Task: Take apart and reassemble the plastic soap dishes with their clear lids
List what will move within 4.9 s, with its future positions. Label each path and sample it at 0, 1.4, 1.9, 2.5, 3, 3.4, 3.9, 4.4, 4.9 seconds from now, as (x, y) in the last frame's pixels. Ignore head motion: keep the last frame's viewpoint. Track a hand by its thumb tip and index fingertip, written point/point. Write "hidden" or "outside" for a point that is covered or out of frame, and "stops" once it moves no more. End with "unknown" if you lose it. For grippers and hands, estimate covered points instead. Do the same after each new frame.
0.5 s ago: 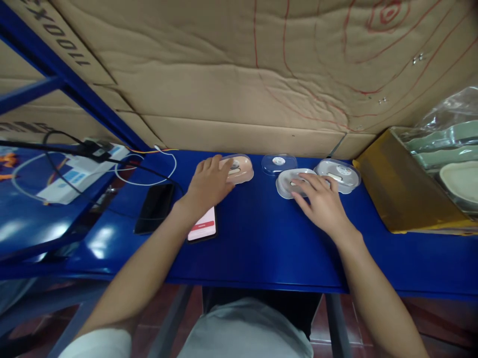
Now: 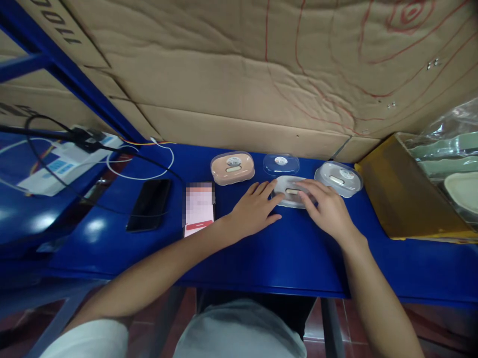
grey slotted soap dish tray: (291, 192) (272, 213) (272, 213) (274, 212) (286, 189) (294, 183) (295, 170) stops
clear lid of grey soap dish: (281, 163) (273, 209) (273, 209) (274, 208) (287, 184) (295, 179) (296, 164) stops
left hand: (278, 215)/(283, 197) (257, 228)/(267, 194) (256, 228)/(268, 195) (255, 226)/(266, 197) (254, 210)/(261, 189) (257, 217)/(267, 201) (256, 215)/(267, 202) (259, 224)/(273, 211) (260, 227)/(273, 213)
right hand: (302, 194)/(295, 185) (283, 230)/(274, 204) (283, 231)/(276, 203) (282, 230)/(277, 204) (298, 200)/(296, 185) (291, 208)/(284, 198) (295, 202)/(289, 187) (294, 204)/(287, 192) (294, 206)/(287, 197)

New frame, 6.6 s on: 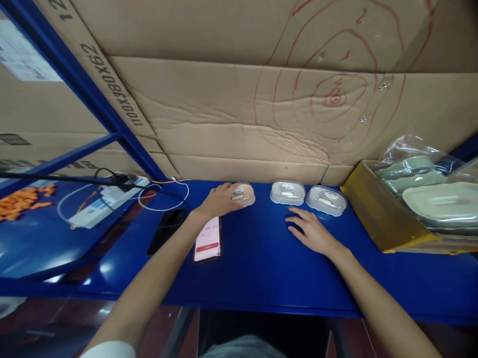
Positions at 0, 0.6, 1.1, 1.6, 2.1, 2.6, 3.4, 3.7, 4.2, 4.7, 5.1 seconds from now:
pink slotted soap dish tray: (240, 197) (257, 230) (259, 229) (263, 235) (257, 210) (254, 207) (250, 207) (271, 212) (263, 225) (261, 224) (261, 222)
clear lid of pink soap dish: (240, 193) (250, 191) stops
cream base of pink soap dish: hidden (257, 233) (257, 233) (257, 233) (262, 240) (262, 240) (264, 242) (263, 237) (263, 234) hidden hidden
left hand: (243, 205)/(241, 186) (253, 205)/(251, 183) (257, 233)/(261, 219) (262, 254)/(266, 237) (256, 222)/(257, 210) (256, 223)/(263, 210) (259, 263)/(271, 235) (254, 252)/(261, 229) (251, 240)/(258, 209) (252, 238)/(258, 215) (254, 235)/(257, 215)
right hand: (291, 228)/(284, 221) (281, 240)/(274, 224) (281, 241)/(274, 227) (286, 235)/(278, 222) (279, 248)/(272, 229) (284, 238)/(277, 222) (257, 221)/(252, 198) (277, 228)/(277, 204) (271, 242)/(268, 215) (268, 240)/(261, 221) (268, 238)/(261, 221)

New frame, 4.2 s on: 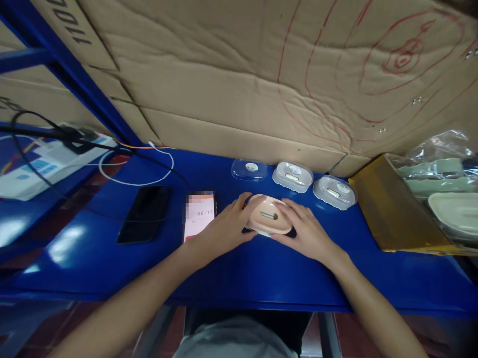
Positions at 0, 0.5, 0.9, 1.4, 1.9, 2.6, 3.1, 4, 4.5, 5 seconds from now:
clear lid of pink soap dish: (249, 169) (249, 169) (249, 169) (249, 169) (249, 169) (263, 179) (267, 205) stops
left hand: (252, 230)/(265, 197) (253, 227)/(262, 203) (255, 224)/(260, 202) (253, 224)/(260, 202) (259, 206)/(260, 194) (263, 196)/(267, 169) (260, 222)/(272, 199) (256, 227)/(267, 196) (256, 223)/(265, 197) (257, 224)/(262, 198)
right hand: (275, 234)/(275, 204) (271, 232)/(266, 210) (271, 229)/(265, 209) (270, 228)/(265, 216) (268, 233)/(264, 221) (286, 219)/(286, 193) (279, 226)/(274, 203) (276, 231)/(270, 210) (276, 226)/(267, 208) (275, 226)/(272, 203)

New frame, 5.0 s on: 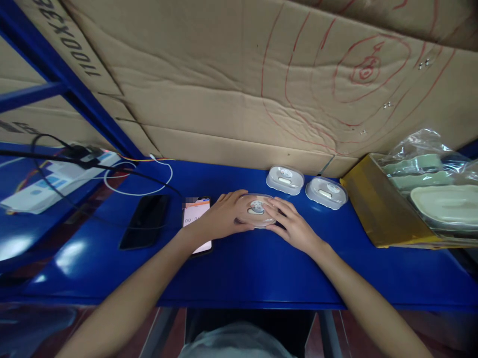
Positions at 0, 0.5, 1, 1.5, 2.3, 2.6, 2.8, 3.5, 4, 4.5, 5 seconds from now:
pink slotted soap dish tray: (257, 213) (257, 214) (259, 213) (259, 213) (242, 175) stops
clear lid of pink soap dish: (257, 208) (258, 209) (260, 208) (259, 208) (242, 171) stops
grey slotted soap dish tray: (285, 181) (285, 181) (285, 181) (285, 181) (285, 181) (291, 180) (289, 182) (284, 187) (283, 188) (282, 199) (280, 209)
clear lid of grey soap dish: (285, 176) (285, 176) (285, 176) (285, 176) (285, 176) (291, 176) (290, 177) (285, 183) (284, 183) (283, 194) (281, 204)
left hand: (252, 227)/(256, 201) (256, 229)/(261, 200) (255, 226)/(262, 200) (253, 227)/(260, 204) (240, 183)/(242, 164) (282, 187)/(289, 170) (280, 190)/(285, 172) (210, 259)/(214, 235) (198, 260)/(195, 237) (235, 267)/(247, 250) (270, 224)/(274, 201)
right hand: (268, 228)/(263, 205) (270, 228)/(265, 206) (273, 226)/(266, 206) (272, 227)/(265, 209) (280, 215)/(273, 197) (285, 209)/(279, 196) (287, 207)/(280, 196) (276, 217)/(269, 208) (281, 211)/(278, 192) (284, 212)/(284, 200) (284, 219)/(280, 198)

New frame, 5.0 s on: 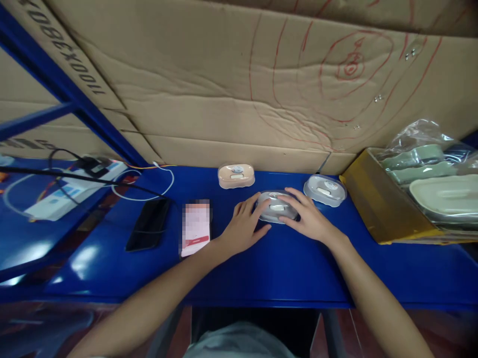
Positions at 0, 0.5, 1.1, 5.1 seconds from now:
grey slotted soap dish tray: (276, 208) (275, 220) (275, 225) (282, 196)
clear lid of grey soap dish: (277, 203) (280, 195) (274, 189) (278, 175)
cream base of grey soap dish: hidden (273, 220) (278, 243) (266, 223)
left hand: (268, 223)/(271, 200) (269, 233)/(268, 232) (270, 246)/(273, 230) (246, 232)/(258, 205)
right hand: (281, 217)/(277, 197) (284, 207)/(282, 193) (285, 208)/(277, 194) (291, 211)/(293, 191)

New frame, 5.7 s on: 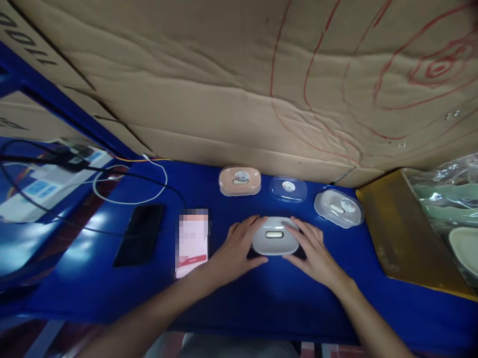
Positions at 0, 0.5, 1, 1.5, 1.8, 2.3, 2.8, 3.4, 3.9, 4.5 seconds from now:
pink slotted soap dish tray: (240, 182) (240, 182) (240, 182) (240, 182) (240, 182) (240, 182) (240, 182) (256, 222) (263, 242) (264, 244)
clear lid of pink soap dish: (240, 178) (240, 178) (240, 178) (240, 178) (240, 178) (240, 178) (240, 178) (257, 218) (251, 206) (251, 206)
grey slotted soap dish tray: (275, 236) (273, 236) (271, 238) (272, 236) (272, 237) (271, 236) (287, 205) (293, 195) stops
clear lid of grey soap dish: (288, 188) (288, 190) (289, 204) (273, 232) (273, 232) (272, 232) (288, 201) (293, 190) stops
left hand: (261, 255)/(266, 219) (262, 256)/(266, 220) (260, 255)/(265, 219) (259, 254)/(263, 216) (259, 254)/(265, 218) (259, 252)/(268, 220) (255, 228)/(260, 201) (246, 237)/(257, 217) (245, 221)/(247, 205) (256, 263)/(266, 242)
right hand: (287, 255)/(286, 227) (293, 217)/(293, 196) (295, 223)/(296, 205) (288, 257)/(281, 236) (287, 257)/(280, 238) (284, 256)/(277, 238) (296, 221)/(294, 204) (291, 243)/(291, 219) (280, 259)/(273, 235) (278, 262)/(270, 244)

